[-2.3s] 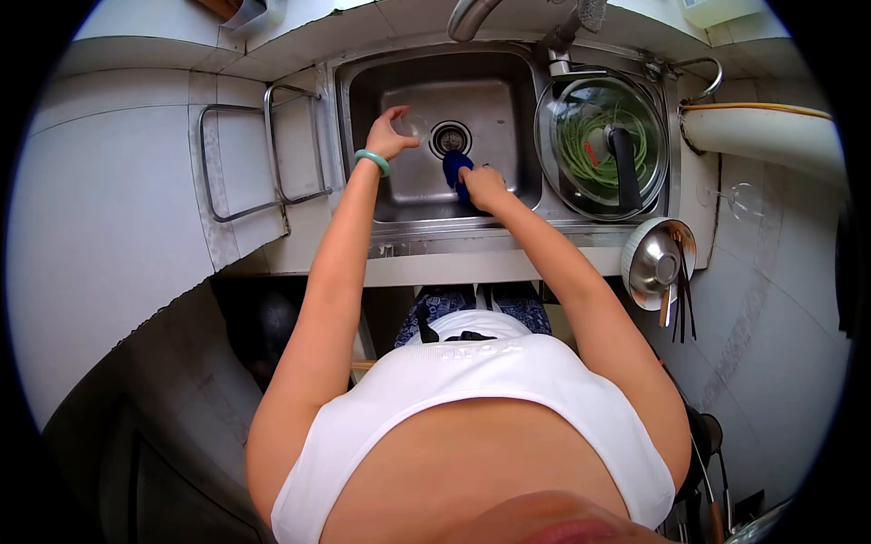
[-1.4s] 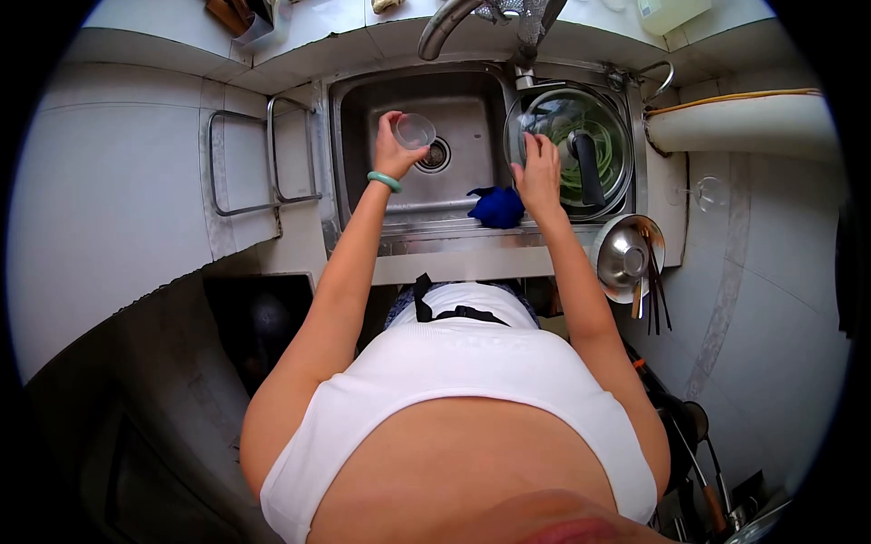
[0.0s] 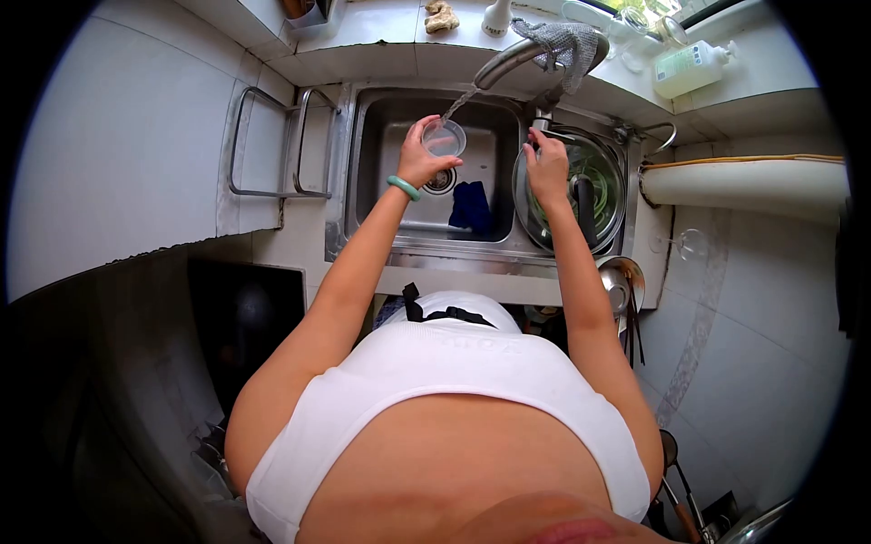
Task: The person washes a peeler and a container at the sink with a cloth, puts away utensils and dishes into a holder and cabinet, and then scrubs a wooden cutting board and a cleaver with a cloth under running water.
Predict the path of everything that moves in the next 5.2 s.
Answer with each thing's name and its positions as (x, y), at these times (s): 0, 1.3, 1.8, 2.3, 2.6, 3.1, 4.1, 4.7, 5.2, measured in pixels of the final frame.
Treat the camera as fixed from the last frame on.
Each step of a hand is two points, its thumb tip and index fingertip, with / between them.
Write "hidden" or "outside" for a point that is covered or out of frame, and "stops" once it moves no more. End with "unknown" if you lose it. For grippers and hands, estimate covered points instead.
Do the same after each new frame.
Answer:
small clear plastic container: (444, 139) (430, 151) (429, 156) (425, 152) (427, 154) (421, 166) (412, 173) (423, 173) (424, 182)
left hand: (458, 159)/(437, 116) (439, 162)/(423, 129) (443, 169)/(426, 133) (431, 162)/(421, 131) (441, 171)/(426, 131) (431, 183)/(417, 144) (424, 199)/(408, 147) (428, 206)/(420, 144) (439, 206)/(405, 152)
right hand: (512, 145)/(519, 128) (431, 153)/(429, 146) (430, 151)/(428, 149) (431, 157)/(424, 154) (458, 150)/(452, 161) (550, 133)/(545, 146) (460, 178)/(459, 176) (450, 156)/(445, 148) (435, 190)/(428, 148)

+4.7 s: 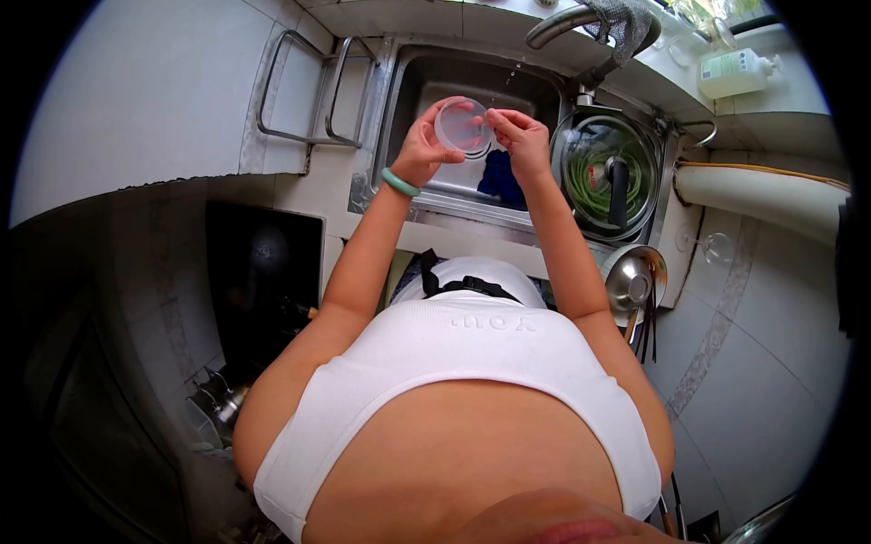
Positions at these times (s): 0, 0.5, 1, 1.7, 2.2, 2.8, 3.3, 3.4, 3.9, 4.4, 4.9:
small clear plastic container: (463, 126) (462, 136) (495, 144) (475, 145) (439, 104) (708, 432) (689, 524) (686, 526) (682, 533) outside outside
left hand: (465, 158)/(463, 97) (474, 163)/(445, 105) (424, 166)/(418, 141) (465, 167)/(497, 101) (414, 97)/(470, 84) (723, 431)/(722, 426) (703, 529)/(700, 522) (698, 530)/(696, 524) (697, 532)/(690, 531) outside/(686, 543) (694, 542)/(687, 543)
right hand: (492, 113)/(488, 106) (475, 143)/(470, 103) (465, 160)/(463, 124) (462, 180)/(512, 105) (549, 190)/(554, 162) (617, 496)/(633, 492) outside outside outside outside outside

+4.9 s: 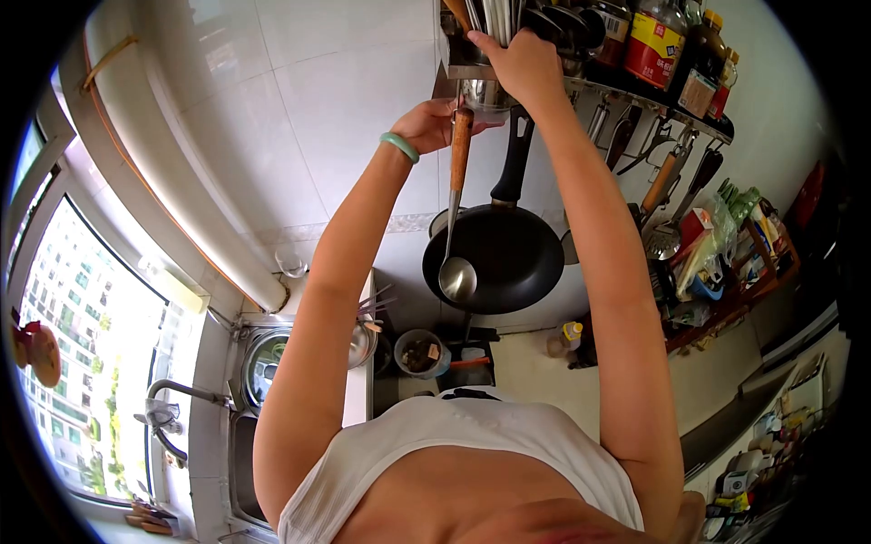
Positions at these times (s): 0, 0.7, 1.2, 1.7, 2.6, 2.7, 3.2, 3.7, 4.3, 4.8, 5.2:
small clear plastic container: (485, 109) (489, 105) (489, 102) (477, 91) hidden hidden hidden hidden hidden hidden hidden
bunch of dark chopsticks: (376, 299) hidden hidden hidden (356, 310) (354, 310) (381, 302) (338, 272) outside outside outside
left hand: (460, 95)/(476, 98) (460, 99)/(464, 100) (452, 86)/(479, 83) (455, 95)/(475, 91) (319, 362)/(316, 354) (320, 355)/(318, 345) (367, 313)/(365, 301) (342, 269)/(339, 267) outside outside outside
right hand: (469, 32)/(510, 54) (472, 40)/(520, 61) (474, 37)/(527, 51) (492, 38)/(530, 53) (366, 296)/(364, 286) (364, 293)/(364, 286) (428, 369)/(435, 362) (461, 370)/(468, 363) (483, 369)/(490, 364) (502, 377)/(508, 374) (499, 368)/(505, 364)

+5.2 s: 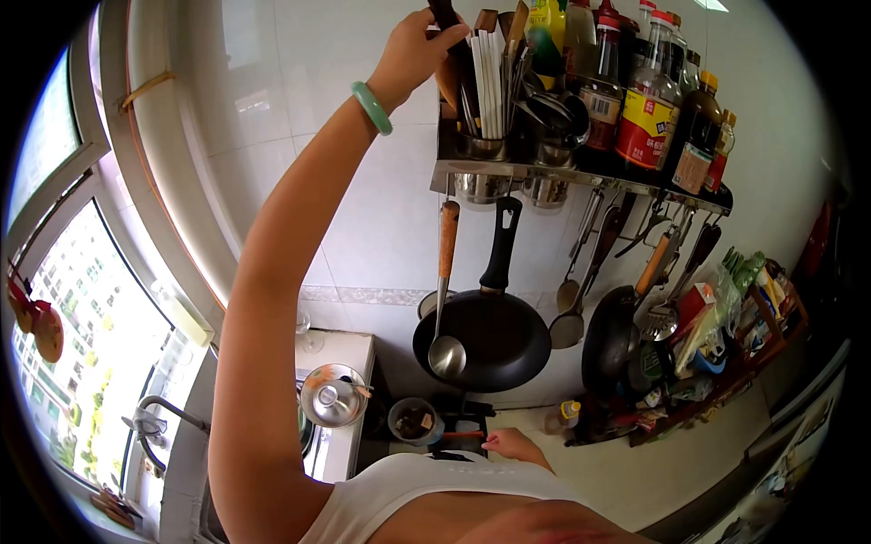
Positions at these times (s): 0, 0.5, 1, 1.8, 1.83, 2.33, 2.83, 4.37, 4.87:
bunch of dark chopsticks: (457, 57) (460, 57) (460, 31) (464, 55) (464, 56) (469, 43) (460, 32) hidden hidden
left hand: (466, 26)/(463, 26) (467, 42)/(465, 38) (470, 53)/(463, 49) (472, 48)/(466, 32) (474, 50)/(466, 34) (479, 37)/(464, 34) (479, 25)/(458, 29) (288, 326)/(289, 325) (323, 449)/(322, 442)
right hand: (481, 443)/(488, 439) (486, 443)/(493, 441) (572, 288)/(563, 267) outside outside outside (482, 9)/(486, 11) (386, 203)/(399, 195) (355, 398)/(366, 371)

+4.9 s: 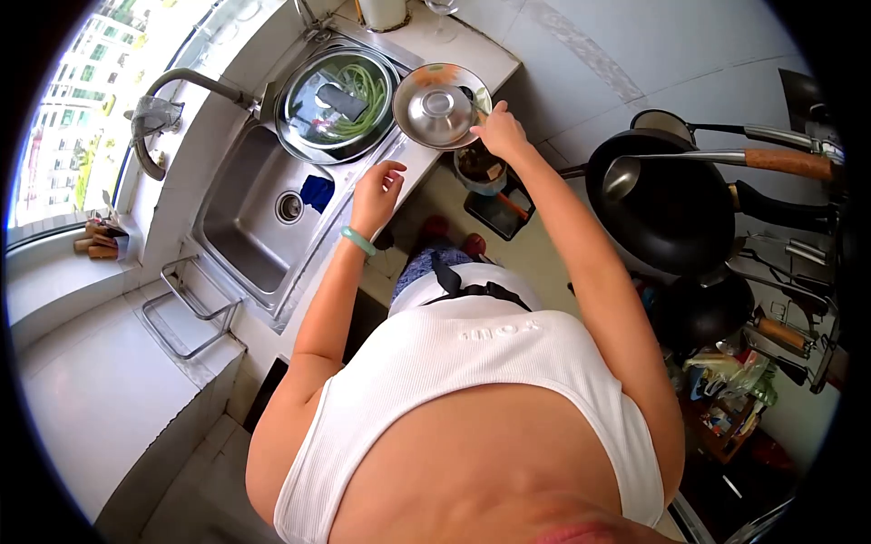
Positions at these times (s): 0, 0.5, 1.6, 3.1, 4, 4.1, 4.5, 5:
stainless steel bowl: (440, 113) (440, 113) (440, 113) (440, 113) (442, 108) (441, 110) (443, 107) (372, 76)
left hand: (399, 176)/(402, 166) (464, 138)/(471, 145) unknown
right hand: (472, 127)/(504, 104) (499, 109)/(506, 110) unknown

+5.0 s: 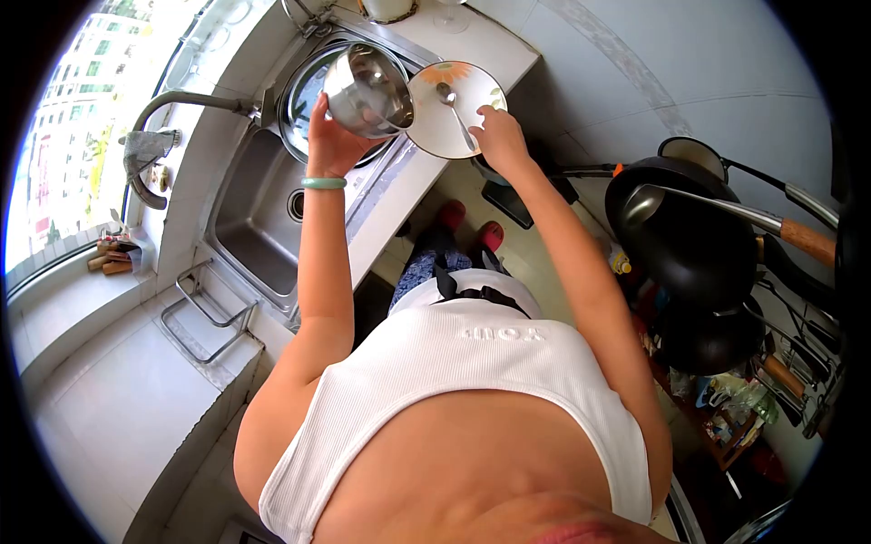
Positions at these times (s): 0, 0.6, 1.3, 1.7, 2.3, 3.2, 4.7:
stainless steel bowl: (369, 91) (265, 181) (367, 100) (437, 114) (343, 127) (235, 203) (261, 368)
small metal spoon: (455, 112) (448, 90) hidden hidden hidden hidden hidden
white ceramic bowl with orange flower: (455, 109) (455, 109) (455, 109) (455, 109) (455, 109) (455, 109) (281, 217)
left hand: (322, 91)/(367, 77) (235, 206)/(273, 157) (292, 105)/(344, 54) (323, 89)/(389, 39) (284, 122)/(327, 75) (224, 210)/(256, 152) (267, 380)/(267, 342)
right hand: (475, 124)/(481, 110) (461, 107)/(463, 106) unknown

